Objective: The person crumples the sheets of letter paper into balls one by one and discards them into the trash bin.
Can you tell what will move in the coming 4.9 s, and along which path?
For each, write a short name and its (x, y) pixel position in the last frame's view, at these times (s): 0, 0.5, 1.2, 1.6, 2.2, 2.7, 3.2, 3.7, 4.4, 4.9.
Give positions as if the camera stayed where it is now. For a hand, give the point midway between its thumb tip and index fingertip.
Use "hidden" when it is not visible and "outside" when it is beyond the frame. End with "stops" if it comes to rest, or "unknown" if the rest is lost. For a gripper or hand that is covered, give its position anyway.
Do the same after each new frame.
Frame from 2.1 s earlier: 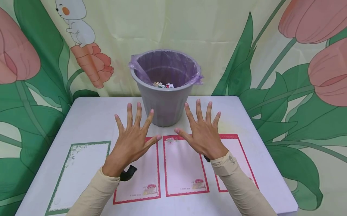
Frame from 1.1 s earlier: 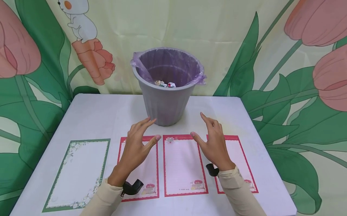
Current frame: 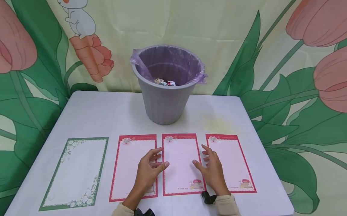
red-bordered pink letter paper: (183, 163) (183, 163) (185, 166) (183, 164) (175, 162) (174, 165) (174, 163) (173, 166) (174, 163) (174, 162)
left hand: (167, 157) (168, 158) (172, 159) (169, 158) (159, 154) (158, 151) (158, 149) (156, 152) (161, 157) (163, 158)
right hand: (200, 154) (198, 156) (198, 157) (198, 157) (193, 162) (191, 170) (191, 171) (190, 173) (193, 163) (193, 159)

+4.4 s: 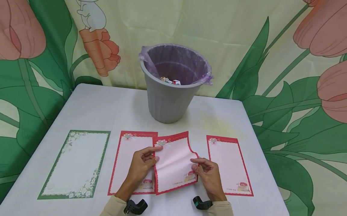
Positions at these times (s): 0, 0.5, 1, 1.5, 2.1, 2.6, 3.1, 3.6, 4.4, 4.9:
red-bordered pink letter paper: (175, 161) (175, 160) (176, 160) (176, 158) (175, 157) (173, 159) (172, 164) (171, 165) stops
left hand: (162, 154) (164, 155) (165, 154) (167, 156) (165, 155) (166, 156) (167, 159) (170, 156) (169, 155) (174, 159)
right hand: (193, 163) (193, 159) (195, 156) (196, 153) (191, 152) (189, 154) (184, 160) (179, 164) (176, 161) (177, 158)

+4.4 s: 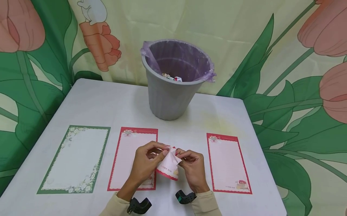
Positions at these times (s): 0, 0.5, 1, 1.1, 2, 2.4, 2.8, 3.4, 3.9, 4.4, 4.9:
red-bordered pink letter paper: (169, 162) (170, 159) (169, 162) (168, 161) (166, 157) (169, 155) (170, 156) (168, 155) (166, 157) stops
right hand: (177, 158) (177, 155) (177, 153) (175, 153) (169, 153) (174, 151) (176, 150) (169, 152) stops

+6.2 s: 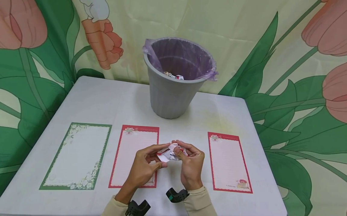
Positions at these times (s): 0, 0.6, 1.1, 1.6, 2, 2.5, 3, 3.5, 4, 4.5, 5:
red-bordered pink letter paper: (170, 153) (165, 154) (166, 155) (167, 160) (166, 158) (164, 155) (163, 154) (164, 154) (166, 155) (168, 156) (168, 160)
left hand: (170, 155) (164, 151) (160, 149) (163, 153) (164, 154) (168, 154) (169, 152) (165, 152) (167, 154) (168, 159) (170, 162)
right hand: (177, 144) (167, 149) (171, 155) (170, 156) (170, 155) (172, 151) (171, 150) (167, 153) (170, 152) (177, 149) (175, 149)

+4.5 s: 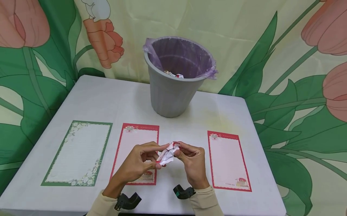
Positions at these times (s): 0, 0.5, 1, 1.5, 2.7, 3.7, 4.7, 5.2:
left hand: (168, 156) (169, 159) (166, 155) (164, 149) (166, 154) (167, 156) (168, 156) (165, 155)
right hand: (176, 146) (174, 147) (169, 150) (163, 152) (164, 151) stops

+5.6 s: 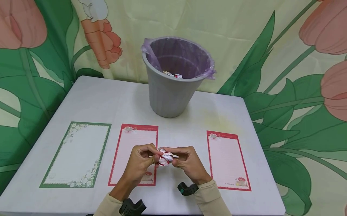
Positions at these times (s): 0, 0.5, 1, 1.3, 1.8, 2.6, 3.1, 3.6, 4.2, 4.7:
red-bordered pink letter paper: (166, 157) (164, 159) (163, 155) (165, 151) (165, 151) (171, 141) (172, 130) (173, 121) (175, 109) (178, 98)
left hand: (164, 157) (164, 158) (161, 153) (162, 149) (166, 152) (173, 142) (172, 130) (172, 121) (174, 109) (177, 97)
right hand: (169, 155) (165, 157) (163, 152) (166, 147) (166, 149) (175, 141) (176, 130) (178, 120) (181, 109) (184, 96)

